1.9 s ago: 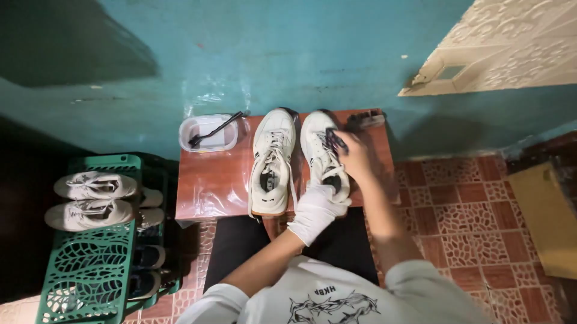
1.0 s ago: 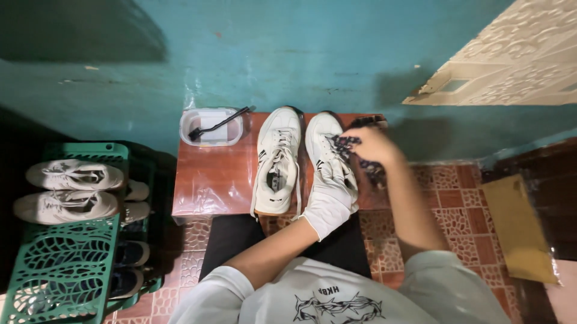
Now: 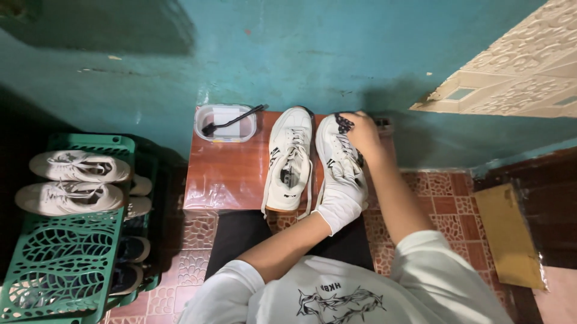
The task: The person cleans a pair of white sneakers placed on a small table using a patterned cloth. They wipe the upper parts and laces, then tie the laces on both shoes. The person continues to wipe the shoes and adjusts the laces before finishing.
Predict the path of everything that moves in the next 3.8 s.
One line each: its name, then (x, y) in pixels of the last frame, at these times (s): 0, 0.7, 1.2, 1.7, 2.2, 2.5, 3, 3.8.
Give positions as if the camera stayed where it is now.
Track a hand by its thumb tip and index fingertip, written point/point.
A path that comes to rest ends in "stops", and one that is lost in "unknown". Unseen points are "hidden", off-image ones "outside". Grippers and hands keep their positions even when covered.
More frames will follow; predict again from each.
dark patterned cloth: (344, 124) (366, 131) (367, 152) (366, 168) (374, 179) (392, 196) (396, 204) (373, 170)
white sneaker: (339, 157) (338, 163) (343, 157) (348, 157) (351, 157) (352, 158) (360, 158) (351, 156)
left hand: (363, 196)/(355, 164) (366, 198)/(354, 177) (366, 196)/(355, 167) (358, 207)/(356, 188) (359, 204)/(352, 178) (359, 202)/(348, 173) (363, 203)/(358, 184) (363, 204)/(333, 171)
right hand: (353, 127)/(339, 115) (326, 134)/(320, 139) (375, 154)/(352, 148) (373, 165)/(355, 156) (383, 180)/(365, 170) (399, 196)/(382, 190) (391, 198)/(378, 191) (352, 190)/(346, 177)

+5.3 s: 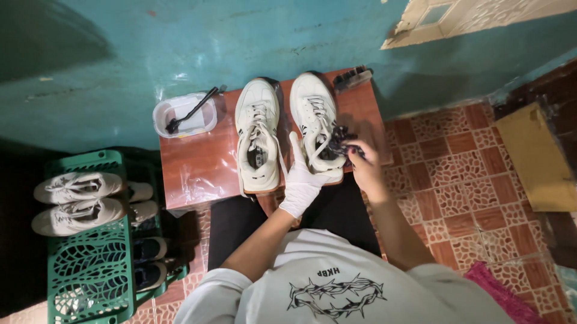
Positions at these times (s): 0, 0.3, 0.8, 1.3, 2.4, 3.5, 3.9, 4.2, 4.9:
dark patterned cloth: (340, 144) (369, 140) (349, 157) (346, 150) (373, 140) (357, 164) (344, 133) (361, 169) (359, 172)
left hand: (339, 172)/(289, 132) (339, 174)/(316, 129) (331, 162)/(305, 128) (331, 171)/(331, 156) (335, 172)/(330, 156) (341, 159)/(336, 142) (337, 166)/(335, 151) (338, 169)/(334, 152) (331, 169)/(329, 153)
right hand: (348, 148)/(345, 142) (387, 122)/(385, 118) (353, 150)/(348, 145) (343, 138)/(341, 129) (375, 134)/(376, 117) (351, 149)/(343, 141) (341, 135)/(334, 120) (356, 158)/(347, 146) (350, 162)/(347, 148)

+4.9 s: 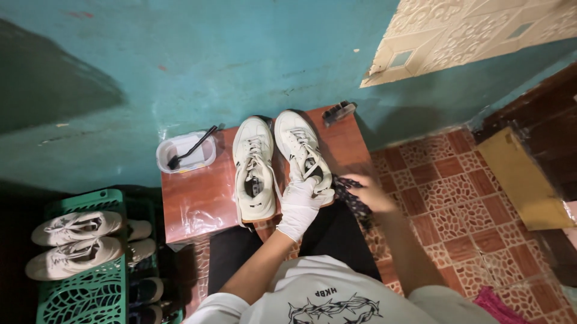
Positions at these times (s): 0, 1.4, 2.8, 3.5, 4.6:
dark patterned cloth: (352, 195) (327, 161) (308, 170) (308, 177) (316, 180)
white sneaker: (302, 155) (282, 162) (296, 154) (294, 155) (304, 149)
left hand: (325, 193)/(322, 179) (266, 202)/(270, 206) (317, 181)/(297, 166) (316, 189)/(289, 159) (307, 188)/(293, 164)
right hand: (342, 186)/(339, 174) (341, 148)/(344, 134) (311, 183)/(301, 177) (327, 179)/(321, 172) (330, 192)/(324, 194)

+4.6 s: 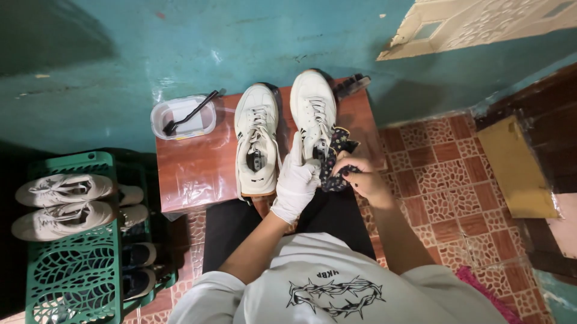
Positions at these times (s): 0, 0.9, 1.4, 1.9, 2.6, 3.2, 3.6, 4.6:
dark patterned cloth: (337, 161) (337, 148) (332, 138) (373, 174) (377, 145) stops
left hand: (313, 166)/(301, 139) (319, 172)/(316, 160) (319, 171)/(316, 166) (324, 172)/(320, 161) (313, 147)/(306, 146) (281, 144)/(283, 145) (218, 167)/(216, 177) (313, 145)/(303, 122)
right hand: (338, 172)/(332, 173) (341, 150)/(337, 141) (323, 158)/(317, 147) (375, 151)/(371, 142) (329, 144)/(322, 132) (325, 140)/(329, 140) (370, 150)/(376, 147) (320, 147)/(319, 136)

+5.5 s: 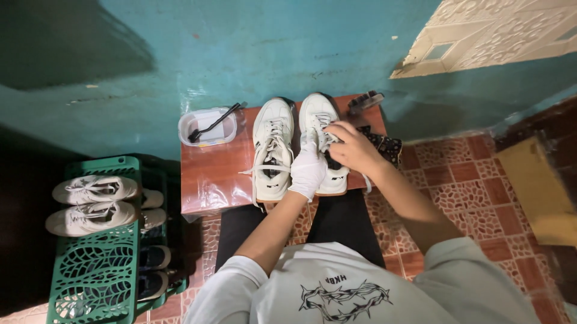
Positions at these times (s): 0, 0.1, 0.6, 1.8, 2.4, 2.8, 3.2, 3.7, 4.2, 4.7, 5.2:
dark patterned cloth: (383, 146) (383, 146) (360, 137) (326, 115) (333, 117) (366, 120) (350, 125) (375, 159) (356, 139) (362, 159) (415, 203)
white sneaker: (323, 140) (322, 141) (321, 135) (316, 133) (317, 131) (321, 131) (319, 132) (323, 130) stops
left hand: (321, 152)/(314, 131) (324, 150)/(319, 150) (340, 149)/(336, 151) (327, 155)/(322, 138) (328, 159)/(323, 139) (327, 160)/(324, 139) (326, 165)/(324, 142) (329, 162)/(324, 135) (324, 165)/(320, 137) (323, 160)/(321, 132) (328, 157)/(325, 130)
right hand: (328, 148)/(334, 149) (332, 139)/(335, 141) (352, 153)/(357, 130) (323, 134)/(321, 120) (332, 135)/(338, 126) (368, 129)/(368, 126) (335, 144)/(347, 146) (359, 177)/(360, 182) (352, 156)/(355, 161) (347, 180)/(361, 157) (410, 216)/(422, 204)

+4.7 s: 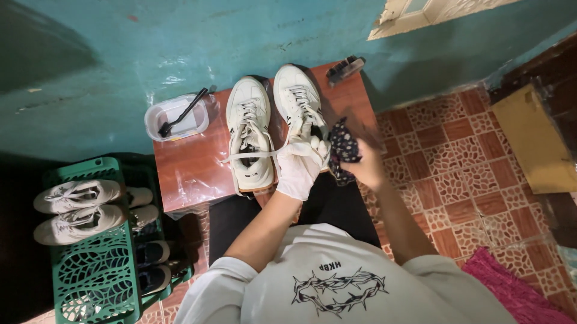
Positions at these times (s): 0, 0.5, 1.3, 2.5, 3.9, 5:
dark patterned cloth: (343, 151) (407, 184) (362, 104) (296, 100) (485, 208) (330, 127)
white sneaker: (301, 115) (303, 116) (304, 123) (302, 131) (304, 123) (307, 124)
left hand: (306, 149)/(300, 119) (310, 147)/(303, 118) (277, 142)/(279, 147) (299, 127)/(282, 79) (314, 142)/(322, 117) (313, 136)/(303, 104)
right hand: (336, 165)/(348, 138) (404, 192)/(416, 178) (365, 125)/(375, 85) (293, 113)/(296, 107) (525, 191)/(478, 186) (332, 131)/(339, 115)

